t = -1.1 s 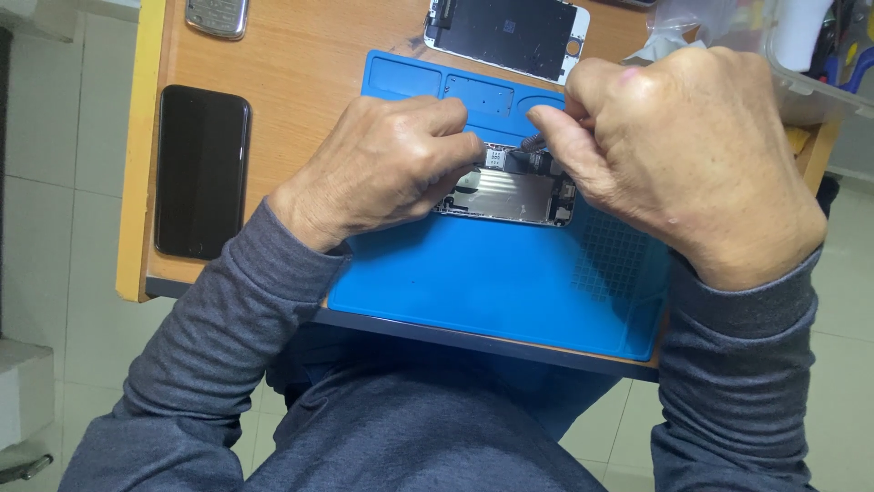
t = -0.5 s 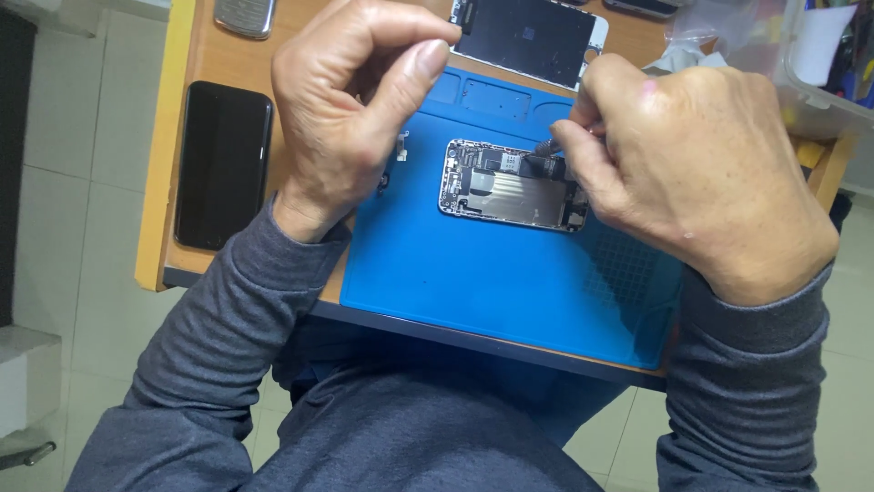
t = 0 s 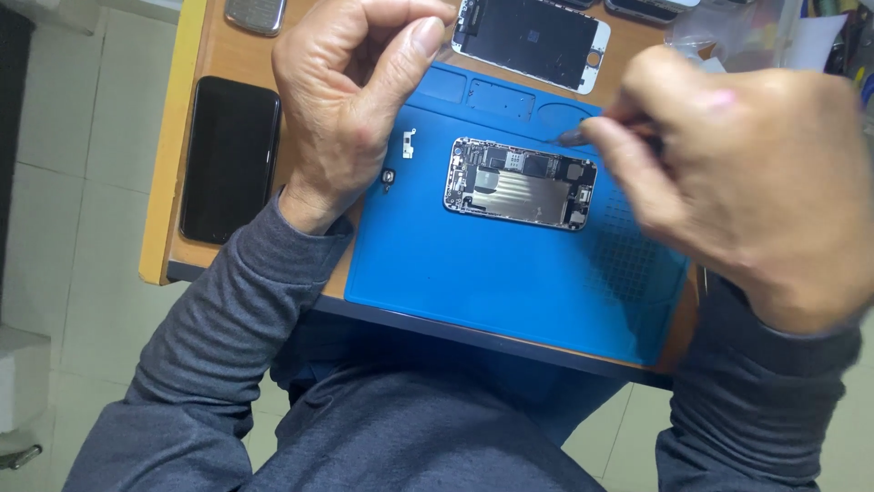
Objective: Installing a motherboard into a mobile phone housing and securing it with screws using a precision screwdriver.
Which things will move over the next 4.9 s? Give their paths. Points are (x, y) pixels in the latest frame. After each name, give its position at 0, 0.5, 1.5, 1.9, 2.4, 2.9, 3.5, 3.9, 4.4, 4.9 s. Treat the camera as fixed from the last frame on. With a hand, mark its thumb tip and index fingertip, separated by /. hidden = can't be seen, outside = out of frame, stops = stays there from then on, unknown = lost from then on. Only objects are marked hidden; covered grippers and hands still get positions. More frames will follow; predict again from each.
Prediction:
copper-colored precision screwdriver: (579, 137) (651, 216) (676, 232) (681, 234) (705, 240) stops
left hand: (426, 28)/(439, 9) (436, 37)/(448, 26) (455, 216)/(451, 197) (453, 215)/(457, 202) (450, 208)/(440, 205) (448, 203)/(436, 202) (447, 202)/(436, 203) (446, 202)/(438, 203) (449, 202)/(439, 201) (447, 206)/(445, 210)
right hand: (593, 125)/(645, 123) (676, 222)/(663, 202) (650, 241)/(644, 220) (628, 241)/(623, 224) (646, 128)/(655, 132) (581, 123)/(595, 115) (577, 120)/(595, 119) (578, 120)/(591, 115) (580, 112)/(598, 117) (574, 114)/(582, 113)

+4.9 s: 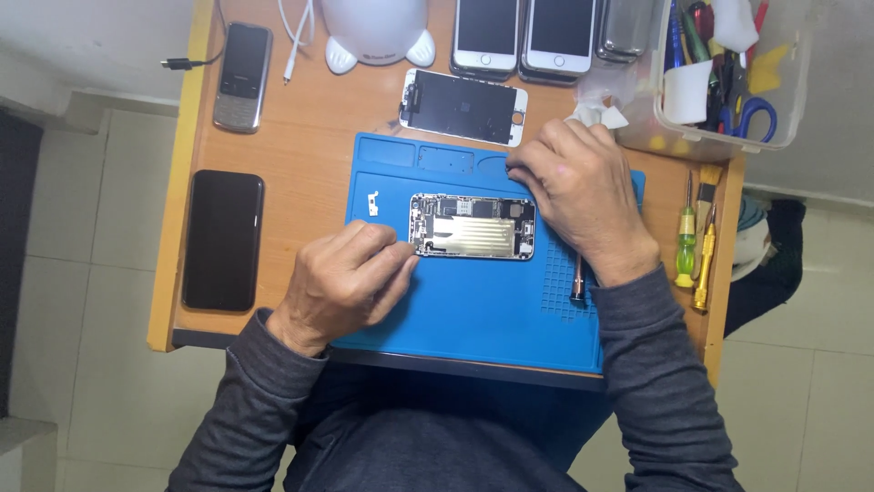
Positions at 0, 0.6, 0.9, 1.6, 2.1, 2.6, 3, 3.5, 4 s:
small black phone camera module: hidden hidden hidden (478, 196) (433, 222) (432, 212) (430, 217) (437, 220) (420, 232)
left hand: (410, 255)/(410, 259) (413, 251)/(413, 255) (413, 250)/(413, 254) (434, 226)/(439, 232) (421, 218)/(439, 212) (417, 214)/(426, 174) (422, 221)/(431, 178) (422, 219)/(435, 193) (401, 271)/(404, 267)
right hand: (510, 166)/(517, 164) (505, 165)/(518, 163) (515, 159)/(524, 162) (478, 193)/(485, 193) (434, 228)/(438, 220) (448, 210)/(448, 211) (437, 223)/(437, 210) (446, 217)/(447, 214) (425, 221)/(423, 225)

